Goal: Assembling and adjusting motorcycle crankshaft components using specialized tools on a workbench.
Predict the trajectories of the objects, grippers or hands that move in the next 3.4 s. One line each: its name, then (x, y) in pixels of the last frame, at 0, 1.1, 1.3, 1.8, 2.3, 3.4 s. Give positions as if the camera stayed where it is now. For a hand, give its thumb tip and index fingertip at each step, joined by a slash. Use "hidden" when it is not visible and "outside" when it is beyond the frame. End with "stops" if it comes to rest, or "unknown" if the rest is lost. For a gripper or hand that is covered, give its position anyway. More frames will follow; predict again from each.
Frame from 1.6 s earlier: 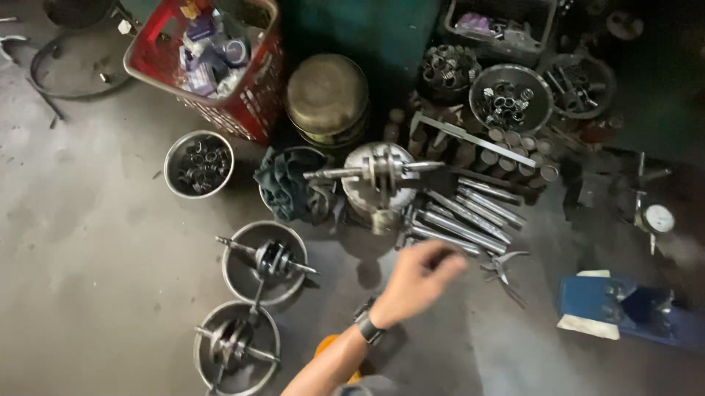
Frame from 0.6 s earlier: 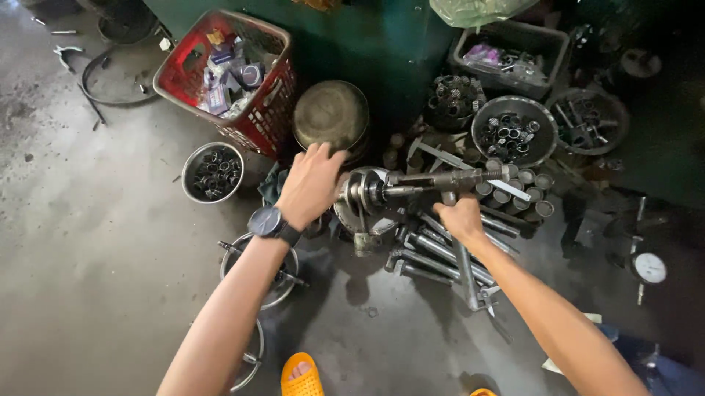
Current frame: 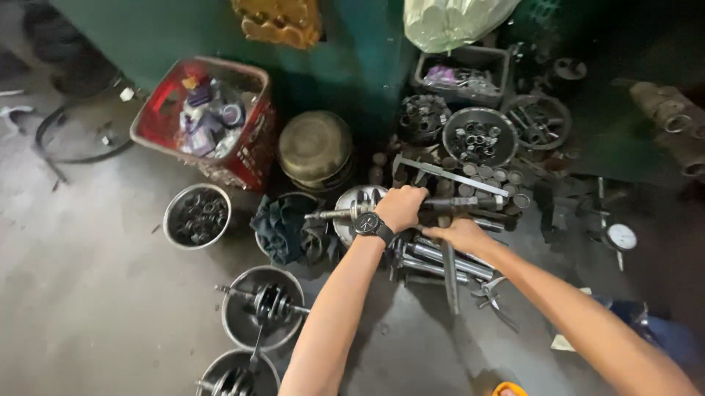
right hand: (428, 236)/(435, 229) (484, 196)/(487, 207) (486, 195)/(488, 207) (485, 196)/(488, 206) (479, 200)/(489, 207) (485, 217)/(489, 192)

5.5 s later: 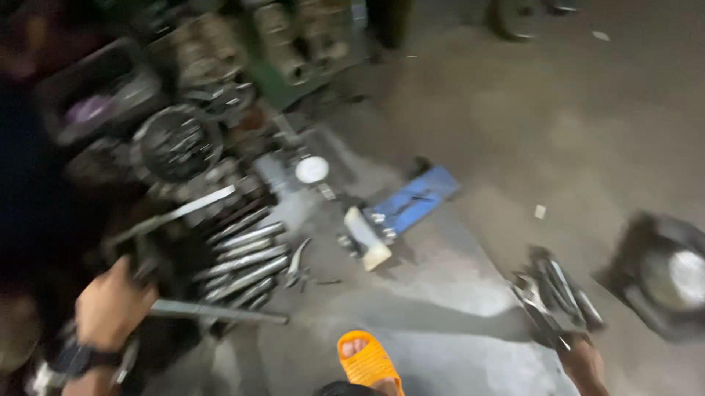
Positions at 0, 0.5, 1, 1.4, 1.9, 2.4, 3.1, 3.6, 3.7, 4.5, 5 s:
crankshaft with connecting rod and piston: hidden (56, 353) (111, 320) (122, 322) (112, 333) (95, 338) (99, 349) (100, 348) (100, 347) (89, 346) (82, 349)
T-shaped steel bearing puller: (141, 280) (146, 281) (165, 262) (173, 261) (174, 261) (162, 263) (163, 268) (167, 267) (167, 266) (157, 266) (149, 267)
large adjustable wrench: (548, 317) (472, 297) (382, 274) (296, 252) (260, 237) (249, 243) (230, 267) (261, 268) (243, 263) (247, 246) (266, 247)
left hand: (151, 290)/(125, 265) (157, 264)/(149, 256) (176, 251)/(175, 247) (186, 248)/(184, 242) (183, 250)/(183, 243) (176, 251)/(173, 245) (174, 252)/(171, 251) (180, 251)/(178, 251) (177, 250)/(176, 251) (170, 254)/(169, 256) (162, 251)/(162, 254)

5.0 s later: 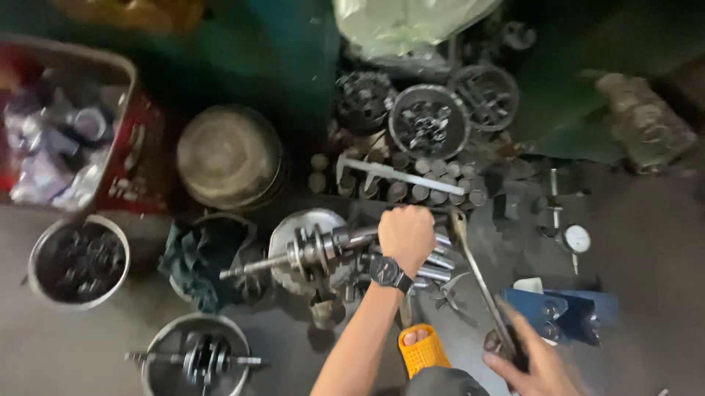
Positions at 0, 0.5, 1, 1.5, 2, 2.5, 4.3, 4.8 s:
crankshaft with connecting rod and piston: (312, 251) (301, 252) (310, 247) (321, 250) (311, 253) (327, 242) (332, 239) (325, 232)
T-shaped steel bearing puller: (401, 233) (399, 240) (405, 260) (419, 244) (412, 249) (427, 260) (428, 225) (425, 227)
large adjustable wrench: (481, 286) (464, 303) (456, 193) (490, 302) (512, 329) (466, 244) hidden (467, 193)
left hand: (422, 230)/(419, 232) (422, 245)/(420, 245) (435, 272)/(430, 262) (443, 247)/(439, 248) (438, 258)/(434, 258) (456, 269)/(450, 268) (451, 226)/(447, 231) (447, 232)/(446, 231)
right hand: (491, 363)/(506, 321) (482, 360)/(470, 351) (452, 109)/(452, 110) (516, 336)/(493, 356) (525, 316)/(525, 303) (449, 201)/(449, 212) unknown

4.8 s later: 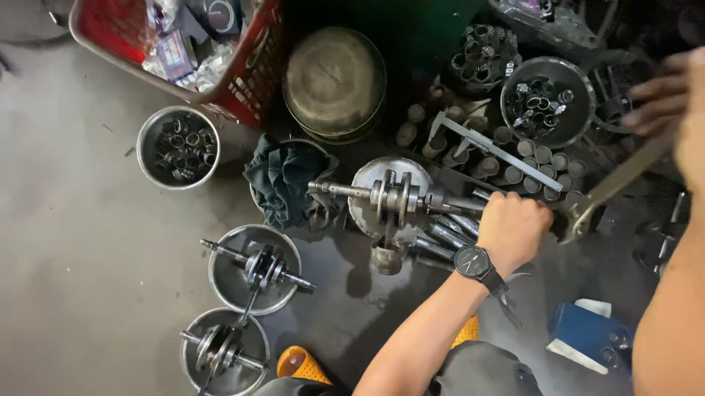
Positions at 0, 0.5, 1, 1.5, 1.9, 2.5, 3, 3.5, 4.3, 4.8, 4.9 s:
crankshaft with connecting rod and piston: (393, 198) (391, 207) (375, 209) (379, 201) (382, 192) (388, 185) (387, 187) (387, 190) (396, 182) (395, 185) (390, 186)
T-shaped steel bearing puller: (507, 217) (508, 215) (492, 217) (487, 215) (497, 200) (503, 197) (502, 195) (533, 161) (477, 224) (473, 230) (473, 230)
large adjustable wrench: (622, 176) (574, 298) (541, 329) (547, 323) stops
left hand: (532, 229)/(531, 227) (528, 218)/(522, 217) (514, 216)/(516, 206) (508, 215)/(510, 207) (515, 200)/(510, 194) (520, 201)/(516, 188) (521, 199)/(517, 189) (511, 114)/(470, 79) (395, 184)/(391, 157) (413, 215)/(369, 150) (415, 220)/(369, 152)
right hand: (693, 73)/(666, 76) (573, 349)/(568, 342) (521, 340)/(525, 345) (575, 241)/(544, 242) (559, 218)/(556, 196) (572, 211)/(570, 193) (527, 237)/(543, 202) (481, 206)/(484, 221) (477, 275)/(499, 282) (445, 218)/(455, 168) (437, 212)/(438, 171)

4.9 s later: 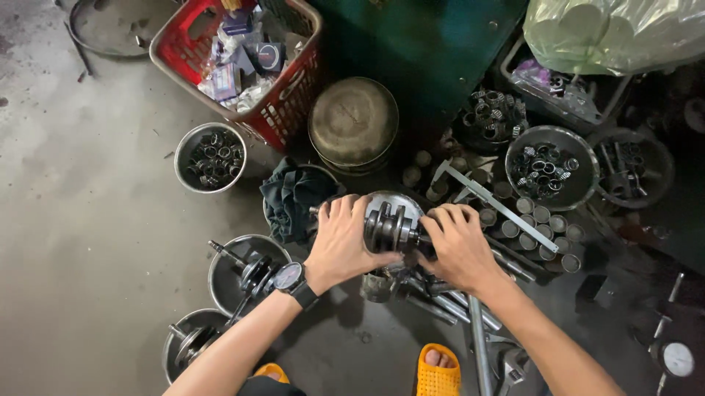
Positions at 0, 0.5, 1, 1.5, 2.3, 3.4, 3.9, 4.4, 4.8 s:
crankshaft with connecting rod and piston: (384, 229) (383, 227) (381, 230) hidden hidden (363, 219) (312, 232) outside outside
small ring bearing: (410, 234) (426, 234) (470, 245) (402, 233) (262, 248) (438, 225) (418, 206) (221, 318) (167, 365)
left hand: (399, 258)/(365, 194) (393, 255)/(368, 200) (388, 256)/(367, 202) (320, 270)/(339, 247) outside (356, 270)/(316, 263) (275, 245)/(243, 228) outside outside
right hand: (422, 256)/(425, 218) (419, 249)/(423, 231) (462, 255)/(462, 242) (391, 267)/(376, 232) (257, 270)/(251, 246) (423, 229)/(420, 215) (409, 209)/(405, 200) (221, 335)/(211, 314) (161, 385)/(153, 362)

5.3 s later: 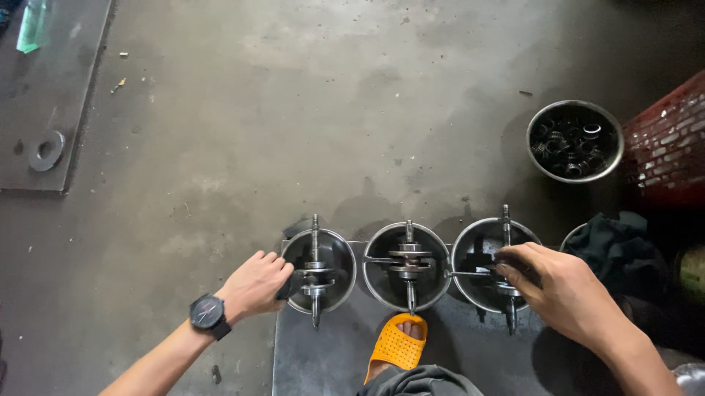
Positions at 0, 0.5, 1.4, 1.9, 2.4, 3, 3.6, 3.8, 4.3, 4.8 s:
small ring bearing: (514, 267) (532, 266) (556, 261) outside hidden hidden hidden hidden hidden hidden
crankshaft with connecting rod: (410, 261) (410, 261) (410, 261) (461, 253) (610, 337) outside outside outside outside outside
left hand: (278, 301)/(278, 280) (259, 290)/(259, 267) (316, 261)/(320, 240) (375, 255)/(380, 241) unknown
right hand: (495, 274)/(498, 250) (514, 273)/(519, 253) (540, 265)/(544, 250) outside outside outside outside outside outside outside

